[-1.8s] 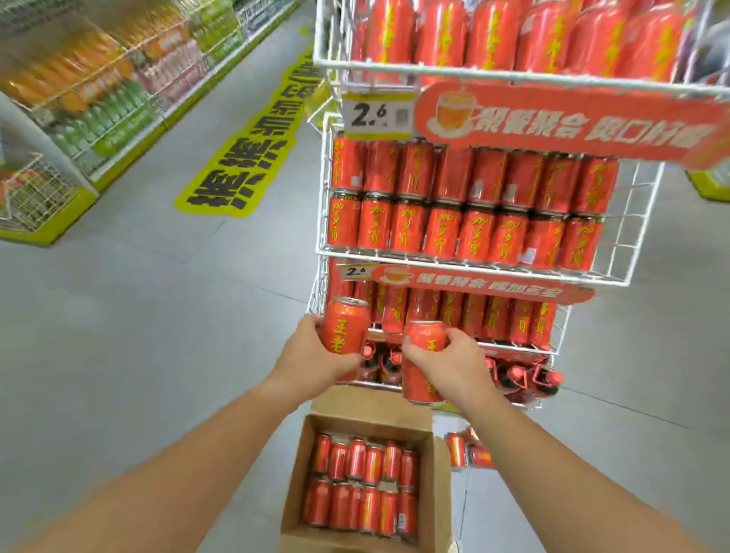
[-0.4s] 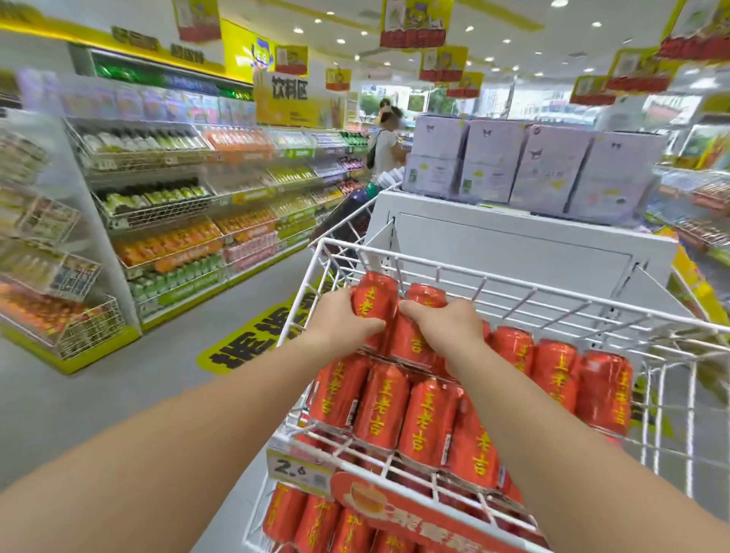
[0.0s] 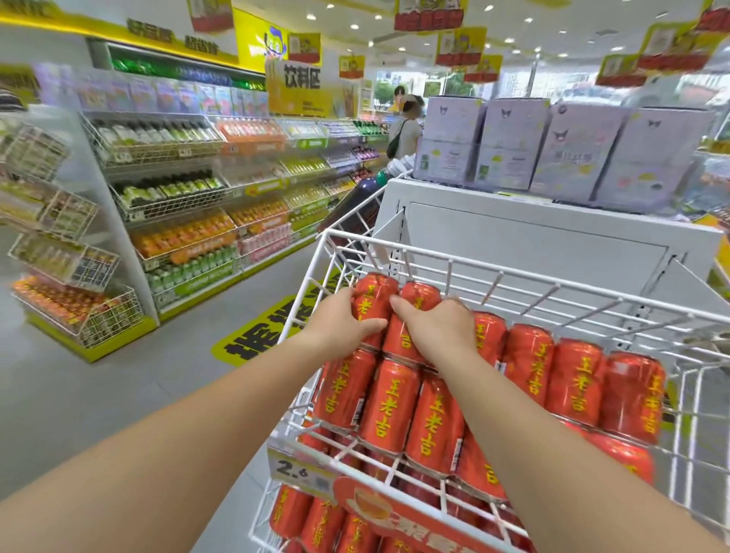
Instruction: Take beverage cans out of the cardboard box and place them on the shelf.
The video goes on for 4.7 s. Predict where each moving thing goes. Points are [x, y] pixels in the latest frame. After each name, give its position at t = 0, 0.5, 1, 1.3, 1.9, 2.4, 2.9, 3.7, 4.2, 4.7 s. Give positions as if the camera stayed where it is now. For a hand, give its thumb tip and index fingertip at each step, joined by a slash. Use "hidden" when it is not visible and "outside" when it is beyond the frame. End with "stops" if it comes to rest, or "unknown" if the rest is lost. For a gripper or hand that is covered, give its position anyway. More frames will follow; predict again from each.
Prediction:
left hand: [382, 321]/[366, 300] [373, 327]/[364, 323] [366, 356]/[355, 339] [356, 378]/[342, 330] outside/[272, 532] outside outside outside outside outside
right hand: [396, 291]/[431, 310] [402, 316]/[433, 313] [403, 320]/[448, 308] [397, 353]/[452, 320] outside outside outside outside outside outside

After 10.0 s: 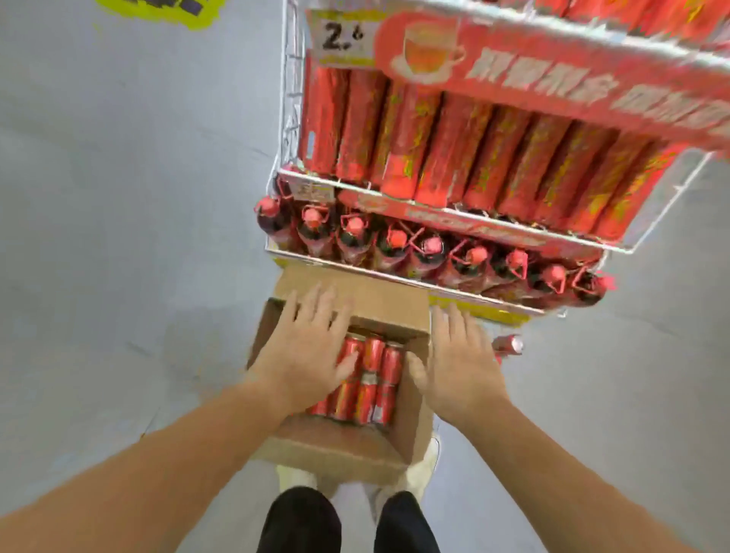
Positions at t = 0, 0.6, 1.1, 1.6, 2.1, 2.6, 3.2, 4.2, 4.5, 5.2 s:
red beverage can: [333, 348] [333, 348] [333, 348] [336, 347] [325, 351] [323, 358] [350, 325] hidden hidden hidden
red beverage can: [373, 353] [373, 353] [373, 353] [371, 354] [365, 355] [372, 361] [426, 336] hidden hidden hidden
left hand: [351, 356]/[337, 311] [330, 384]/[323, 357] [339, 351]/[322, 331] [343, 353]/[330, 333] [339, 360]/[321, 335] [343, 363]/[323, 334] [366, 353]/[348, 285] unknown
right hand: [410, 342]/[439, 301] [364, 384]/[381, 361] [369, 343]/[385, 345] [360, 338]/[375, 349] [358, 349]/[368, 348] [371, 352]/[373, 346] [427, 310]/[422, 317] unknown

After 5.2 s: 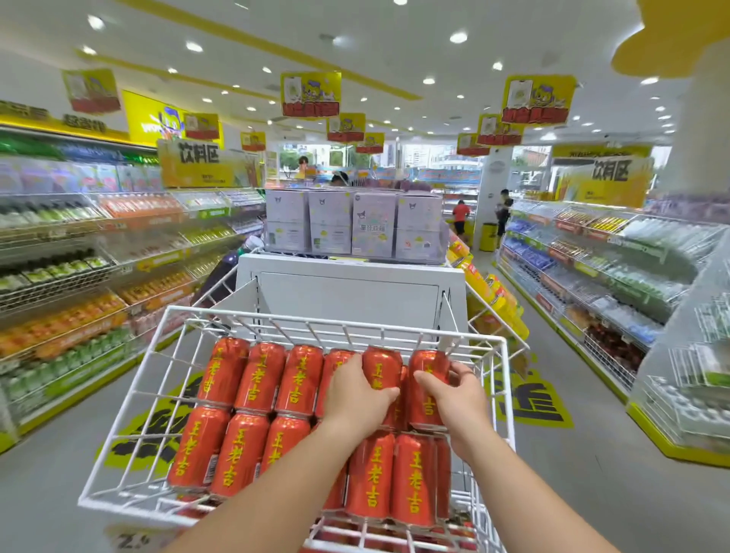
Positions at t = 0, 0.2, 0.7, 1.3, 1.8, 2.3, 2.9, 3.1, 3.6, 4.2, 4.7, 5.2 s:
left hand: [401, 389]/[372, 367] [402, 384]/[366, 366] [391, 403]/[375, 353] [381, 437]/[369, 373] outside/[262, 471] outside outside outside outside outside outside outside
right hand: [413, 377]/[433, 365] [414, 382]/[429, 373] [406, 385]/[433, 376] [408, 420]/[443, 377] outside/[356, 472] outside outside outside outside outside outside outside

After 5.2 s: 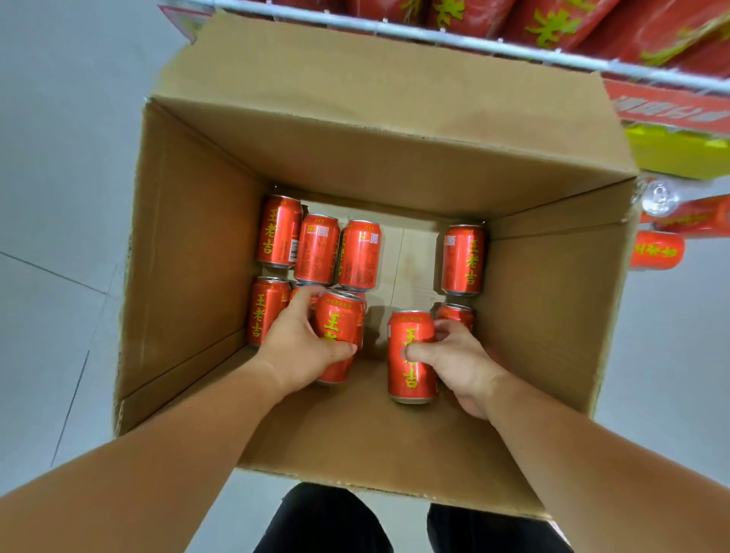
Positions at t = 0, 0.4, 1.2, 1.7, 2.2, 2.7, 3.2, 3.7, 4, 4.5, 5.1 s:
red beverage can: [339, 334] [302, 356] hidden hidden hidden hidden hidden hidden hidden hidden hidden
red beverage can: [412, 356] [456, 379] hidden hidden hidden hidden hidden hidden hidden hidden hidden
left hand: [356, 350]/[334, 291] [348, 375]/[295, 265] unknown
right hand: [398, 356]/[419, 324] [434, 386]/[451, 328] unknown

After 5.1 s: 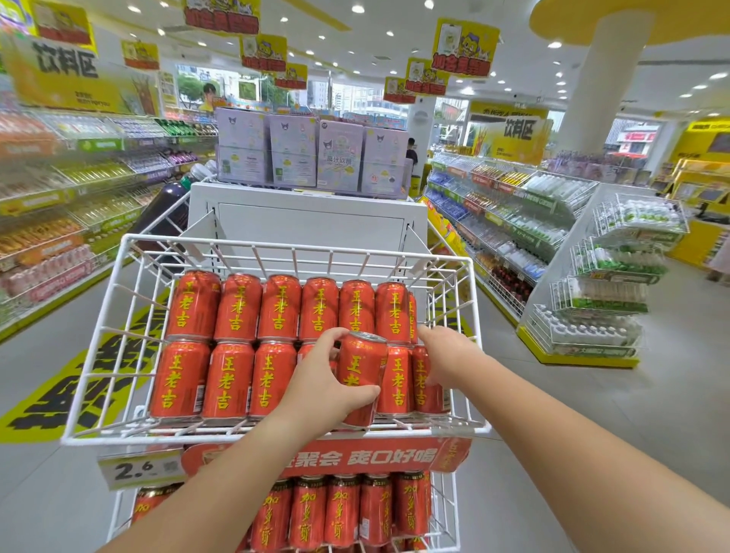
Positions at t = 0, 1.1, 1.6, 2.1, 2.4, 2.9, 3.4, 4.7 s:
red beverage can: [360, 379] [381, 360] [411, 314] [454, 305] [461, 307] [454, 305] [448, 308] [379, 364]
left hand: [381, 385]/[356, 327] [397, 373]/[370, 315] [413, 326]/[386, 282] [453, 314]/[424, 290] [460, 316]/[427, 283] [454, 309]/[418, 291] [451, 313]/[408, 292] outside/[113, 543]
right hand: [432, 377]/[419, 339] [413, 394]/[419, 352] [414, 405]/[419, 365] [417, 449]/[434, 435] [430, 425]/[438, 437] [428, 427]/[444, 412] [427, 433]/[444, 441] outside/[294, 522]

